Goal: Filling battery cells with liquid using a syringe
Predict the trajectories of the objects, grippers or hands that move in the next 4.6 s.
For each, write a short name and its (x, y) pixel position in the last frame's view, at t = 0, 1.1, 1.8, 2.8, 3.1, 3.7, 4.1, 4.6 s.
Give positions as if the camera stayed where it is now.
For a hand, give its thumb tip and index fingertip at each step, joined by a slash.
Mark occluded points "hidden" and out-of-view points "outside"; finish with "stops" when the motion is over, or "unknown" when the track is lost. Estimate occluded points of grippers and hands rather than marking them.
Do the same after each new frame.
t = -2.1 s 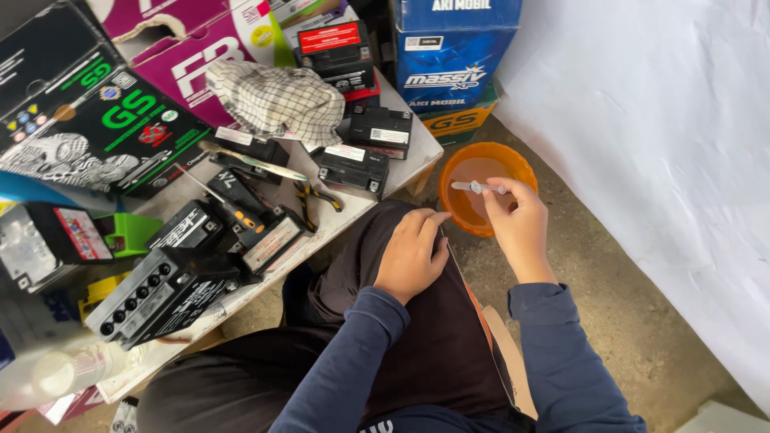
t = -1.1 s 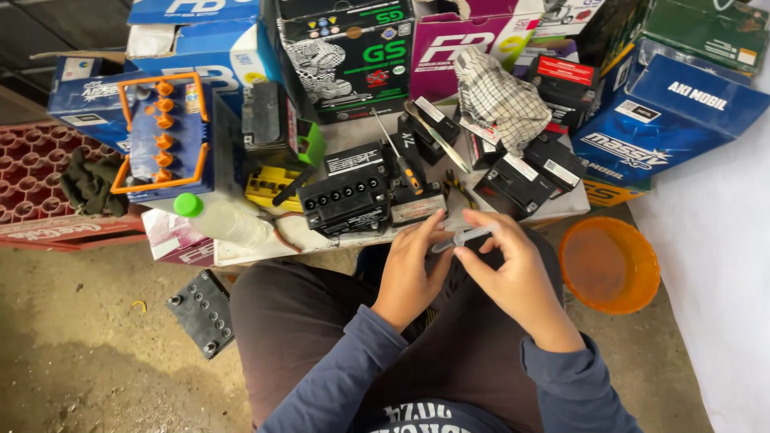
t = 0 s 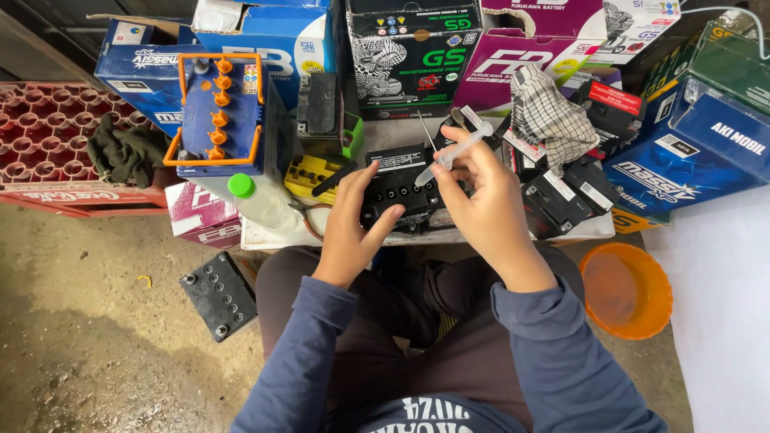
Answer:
clear plastic syringe: (450, 155) (430, 158) (427, 163) stops
right hand: (437, 170)/(443, 132) (425, 177)/(442, 105) (426, 181)/(435, 122) (426, 180)/(433, 124) stops

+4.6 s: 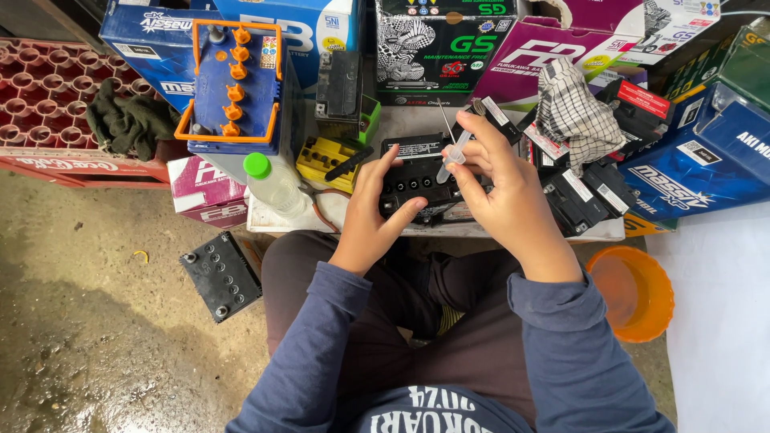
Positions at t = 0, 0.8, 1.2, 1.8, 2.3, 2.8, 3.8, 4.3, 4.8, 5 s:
right hand: (455, 173)/(465, 117) (456, 172)/(463, 117) (455, 173)/(462, 119) (456, 172)/(461, 121) (454, 172)/(460, 122) (455, 171)/(459, 122) (456, 165)/(453, 121) stops

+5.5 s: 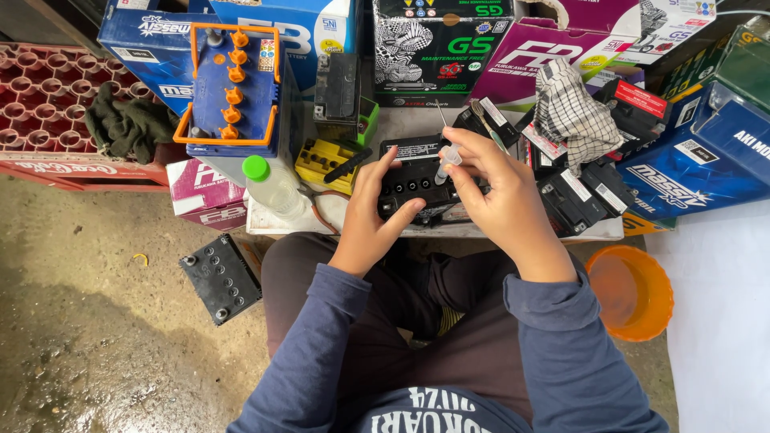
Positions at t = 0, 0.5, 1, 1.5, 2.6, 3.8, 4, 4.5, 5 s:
clear plastic syringe: (448, 161) (447, 162) (448, 162) (447, 162) (447, 165) (446, 167) (448, 165) (453, 168) (467, 178)
right hand: (452, 165)/(447, 129) (450, 164)/(444, 132) (450, 166)/(444, 134) (451, 167)/(443, 136) (450, 165)/(443, 141) (450, 167)/(445, 146) (450, 168)/(447, 145) (456, 169)/(456, 147) (471, 184)/(476, 158)

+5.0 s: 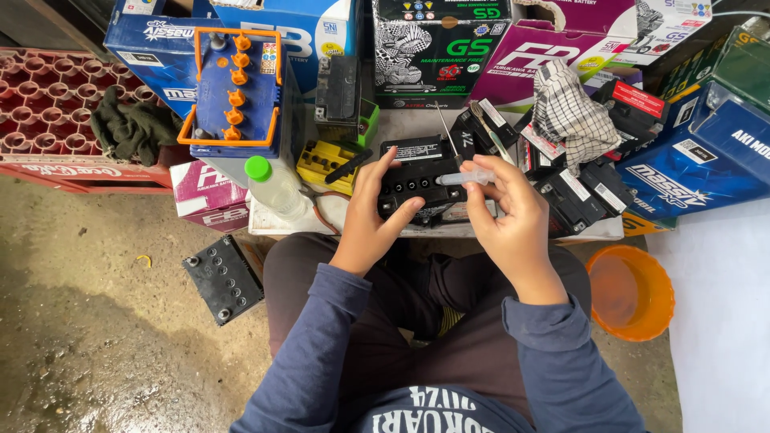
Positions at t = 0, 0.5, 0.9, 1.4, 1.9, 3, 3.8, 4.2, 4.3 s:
clear plastic syringe: (466, 178) (471, 205) (495, 219) (565, 265) (631, 320) (644, 320) (643, 320) (637, 321) (636, 321)
left hand: (423, 201)/(393, 146) (421, 197)/(391, 147) (428, 209)/(395, 163) (544, 299)/(570, 273) (597, 334)/(623, 312) (614, 324)/(628, 304) stops
right hand: (470, 184)/(475, 159) (478, 222)/(481, 206) (499, 243)/(501, 224) (563, 287)/(573, 272) (632, 342)/(638, 336) (644, 328)/(646, 323) (644, 334)/(641, 323) (639, 338)/(633, 324) (638, 339)/(632, 324)

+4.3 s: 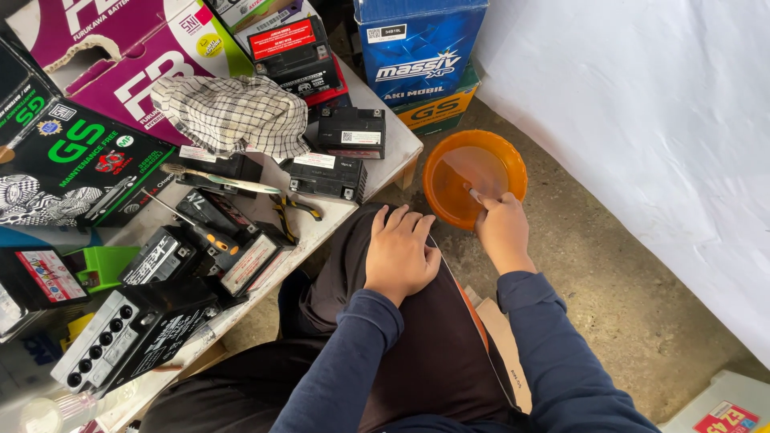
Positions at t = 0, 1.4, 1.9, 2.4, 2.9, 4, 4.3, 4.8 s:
clear plastic syringe: (478, 197) (479, 198) (478, 199) (477, 200) (477, 199) (469, 188) (464, 188) (470, 183)
left hand: (426, 246)/(431, 215) (425, 246)/(430, 218) (425, 246)/(430, 218) (424, 246)/(430, 218) (424, 246)/(430, 218) (436, 230)/(432, 206) (448, 219)/(455, 196) (448, 223)/(464, 190)

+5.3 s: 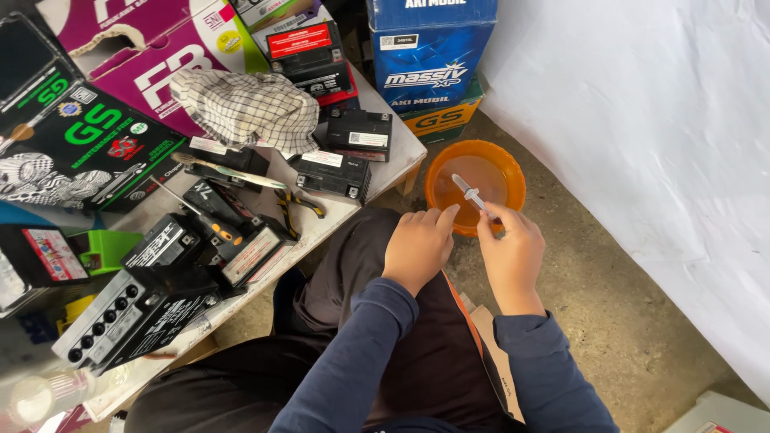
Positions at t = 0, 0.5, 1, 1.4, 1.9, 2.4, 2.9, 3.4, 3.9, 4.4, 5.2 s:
clear plastic syringe: (470, 194) (396, 216) (262, 314) (163, 353) (61, 307) (47, 304) (24, 327) (34, 325) stops
left hand: (447, 231)/(455, 204) (389, 236)/(385, 201) (246, 330)/(231, 313) (160, 371)/(123, 358) (92, 355)/(18, 343) (98, 348)/(21, 337) (100, 350)/(26, 337) (98, 350)/(24, 338) stops
right hand: (486, 216)/(486, 205) (413, 227)/(409, 218) (274, 323)/(261, 296) (157, 371)/(127, 361) (62, 325)/(33, 305) (46, 322)/(28, 306) (35, 342)/(9, 335) (48, 342)/(2, 322) (69, 327)/outside (67, 325)/outside (64, 327)/outside

